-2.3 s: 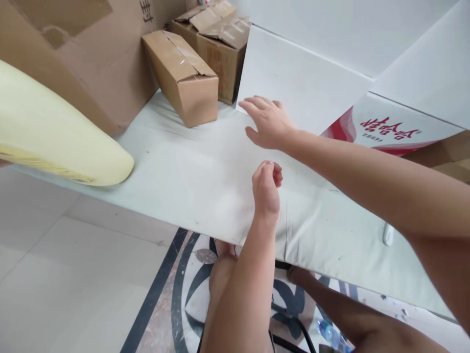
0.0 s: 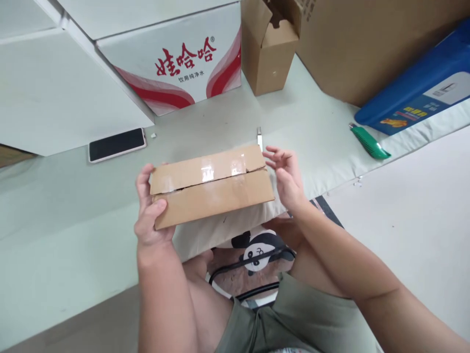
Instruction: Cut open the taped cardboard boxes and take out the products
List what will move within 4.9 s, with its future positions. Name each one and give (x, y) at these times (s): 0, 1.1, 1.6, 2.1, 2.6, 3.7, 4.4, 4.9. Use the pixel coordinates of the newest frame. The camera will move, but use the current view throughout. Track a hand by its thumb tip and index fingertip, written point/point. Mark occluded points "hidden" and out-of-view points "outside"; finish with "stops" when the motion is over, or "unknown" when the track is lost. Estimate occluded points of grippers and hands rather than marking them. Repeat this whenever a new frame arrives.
narrow brown cardboard box: (211, 186) (215, 196) (212, 195) (210, 198) (209, 198) (217, 196) (227, 211) (229, 207)
white utility knife: (259, 138) (346, 149) (288, 216) (274, 218) (279, 209) (284, 154) stops
left hand: (164, 200)/(150, 167) (170, 209)/(162, 183) (170, 213)/(164, 185) (170, 214)/(165, 187) (169, 209)/(164, 189) (158, 201)/(159, 214) (122, 233)/(181, 227) (114, 225)/(138, 235)
right hand: (273, 169)/(272, 160) (323, 143)/(316, 134) (245, 214)/(242, 219) (218, 220)/(225, 213) (222, 200)/(238, 204) unknown

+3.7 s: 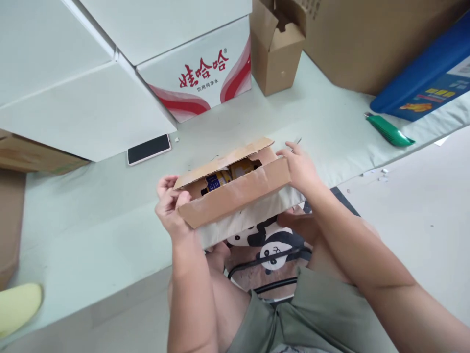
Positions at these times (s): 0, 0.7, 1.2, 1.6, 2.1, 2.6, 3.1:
narrow brown cardboard box: (234, 184) (242, 189) (239, 187) (272, 187) (253, 187) (257, 186) (251, 187)
left hand: (186, 189)/(186, 201) (164, 206)/(205, 209) (158, 202)/(173, 212) (250, 181)/(251, 188) (279, 201)/(262, 182) (245, 189)/(247, 181) (240, 183)/(245, 184)

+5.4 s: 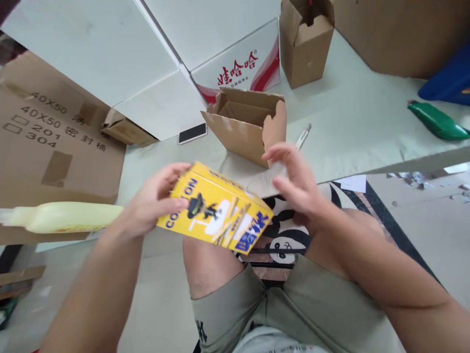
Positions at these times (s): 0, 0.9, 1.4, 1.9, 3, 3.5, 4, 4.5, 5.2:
narrow brown cardboard box: (246, 126) (246, 126) (246, 126) (246, 126) (246, 126) (246, 126) (248, 127) (295, 80) (303, 43)
yellow product box: (217, 209) (215, 198) (162, 91) (203, 153) (293, 70) (253, 61) (253, 61) (253, 61) hidden
left hand: (201, 197)/(201, 166) (216, 213)/(203, 179) (140, 84)/(170, 97) (200, 195)/(200, 140) (216, 152)/(222, 158) (209, 148)/(217, 156) (206, 155)/(215, 162) (215, 151)/(223, 158) (221, 148)/(227, 157)
right hand: (269, 182)/(262, 149) (226, 201)/(234, 169) (144, 70)/(168, 81) (251, 188)/(280, 112) (318, 60)/(318, 82) (291, 81)/(289, 88) (284, 140)/(283, 138) (327, 92)/(320, 83) (303, 24)/(310, 35)

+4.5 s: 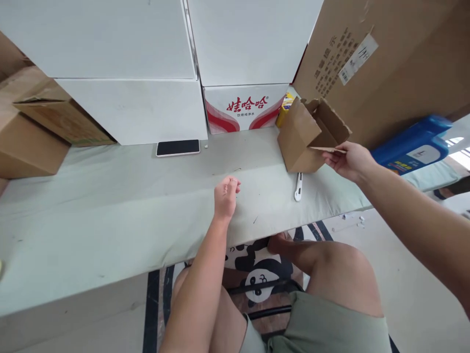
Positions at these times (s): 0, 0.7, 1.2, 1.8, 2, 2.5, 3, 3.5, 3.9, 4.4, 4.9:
narrow brown cardboard box: (311, 135) (300, 107) stops
narrow brown cardboard box with torn seam: (29, 135) (29, 135) (29, 135) (29, 135) (23, 142) (65, 158) (248, 189) (252, 187) (244, 188) (252, 185) (268, 181)
left hand: (236, 180)/(240, 188) (235, 176)/(237, 186) (211, 190)/(216, 200) (157, 199)/(159, 213) (143, 200)/(151, 213) (106, 217)/(112, 226) (185, 188)/(189, 175) (225, 179)/(222, 164) (236, 201)/(225, 179) (232, 201)/(225, 183) (240, 205)/(233, 187)
right hand: (335, 151)/(334, 145) (312, 99)/(308, 106) (255, 125)/(256, 131) (42, 180)/(32, 167) outside (74, 179)/(57, 163) (273, 187)/(266, 176) (298, 179)/(286, 169) (301, 176)/(287, 170) (295, 178)/(286, 172) (298, 176)/(297, 174)

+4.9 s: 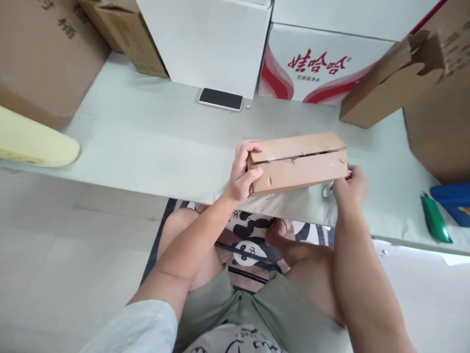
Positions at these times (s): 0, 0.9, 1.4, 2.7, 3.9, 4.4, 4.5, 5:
white utility knife: (328, 189) (404, 185) (367, 231) (350, 213) (342, 214) (347, 212) (345, 215) (439, 203)
narrow brown cardboard box with torn seam: (297, 163) (303, 170) (307, 180) stops
left hand: (259, 172)/(260, 151) (265, 182)/(266, 159) (269, 191)/(271, 167) (269, 190)/(268, 165) (269, 192)/(269, 166) (269, 191)/(266, 164) (268, 191)/(260, 158) (263, 188)/(255, 158)
right hand: (335, 171)/(335, 169) (376, 171)/(379, 181) (345, 230)/(329, 218) (308, 198)/(301, 196) (304, 198)/(296, 196) (303, 197)/(297, 197) (301, 199)/(296, 194) (406, 191)/(415, 188)

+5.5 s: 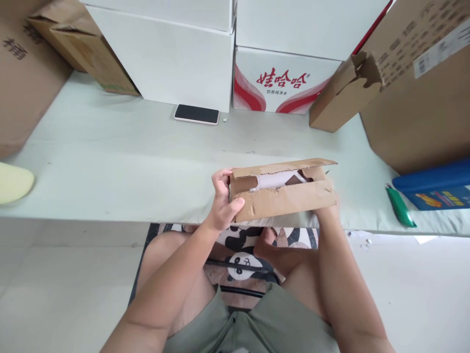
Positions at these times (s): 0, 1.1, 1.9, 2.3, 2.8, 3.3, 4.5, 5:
narrow brown cardboard box with torn seam: (283, 190) (281, 191) (280, 190) (280, 189) (274, 193) (267, 193) (276, 192) (277, 208)
left hand: (242, 201)/(231, 175) (248, 202)/(258, 192) (249, 179)/(252, 176) (255, 180)/(252, 179) (253, 184)/(245, 184) (247, 172)/(245, 172) (207, 161)/(211, 186) (266, 180)/(234, 194)
right hand: (306, 187)/(311, 186) (313, 187)/(305, 182) (312, 189)/(304, 185) (312, 190)/(304, 186) (308, 192)/(299, 188) (304, 195)/(295, 190) (314, 216)/(326, 208) (300, 246)/(322, 228)

